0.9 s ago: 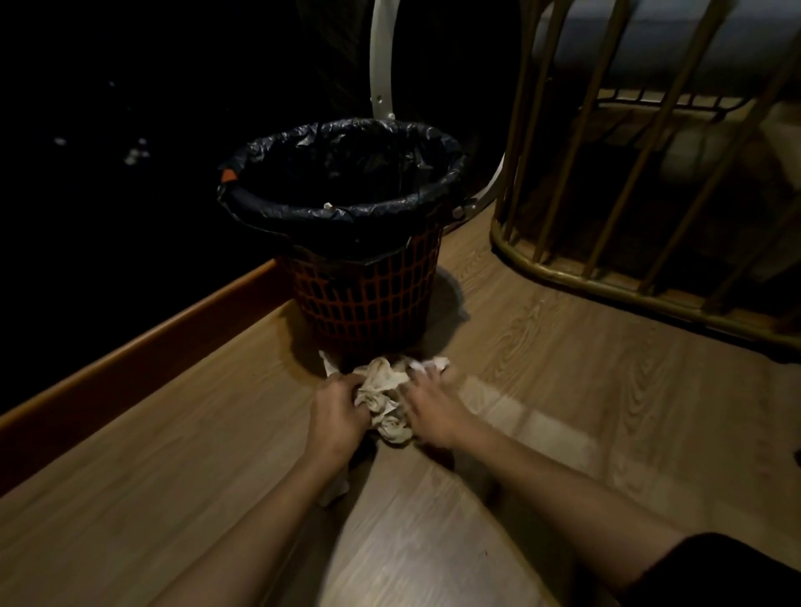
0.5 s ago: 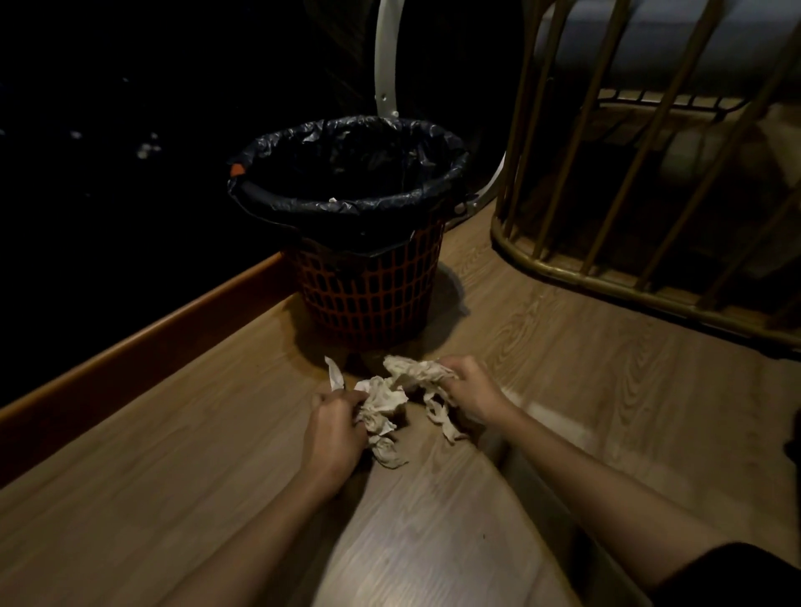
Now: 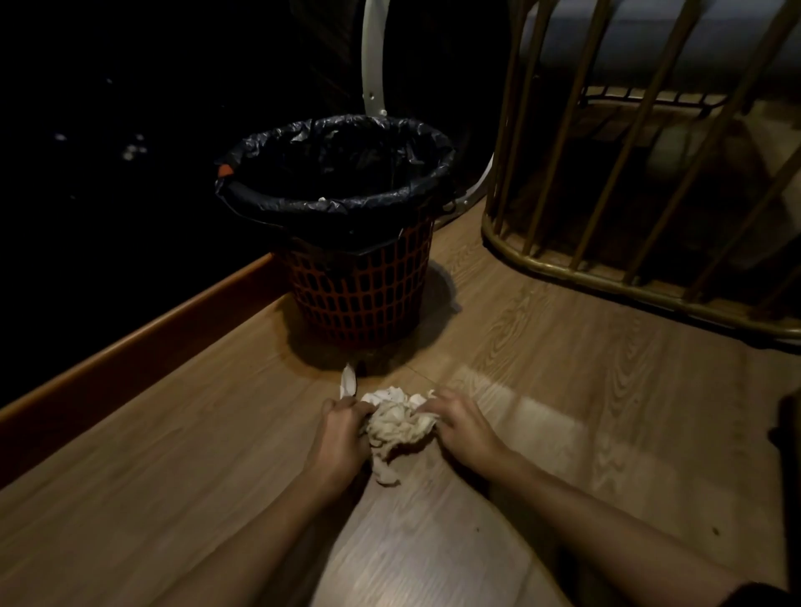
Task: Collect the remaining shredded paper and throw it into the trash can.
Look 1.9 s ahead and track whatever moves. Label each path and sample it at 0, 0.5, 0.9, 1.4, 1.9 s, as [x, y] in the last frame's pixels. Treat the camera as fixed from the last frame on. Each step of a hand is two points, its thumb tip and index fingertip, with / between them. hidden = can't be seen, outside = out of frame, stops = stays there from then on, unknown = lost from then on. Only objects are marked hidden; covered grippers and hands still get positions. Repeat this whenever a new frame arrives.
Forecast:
bunch of crumpled white shredded paper: [396, 422] [406, 371] [399, 394] [325, 209] [337, 131]
left hand: [371, 426]/[380, 410] [385, 373]/[387, 377] [356, 421]/[363, 409] [279, 216]/[288, 206] [314, 138]/[298, 128]
right hand: [438, 416]/[415, 409] [449, 381]/[426, 362] [455, 380]/[437, 366] [390, 209]/[356, 192] [336, 162]/[359, 156]

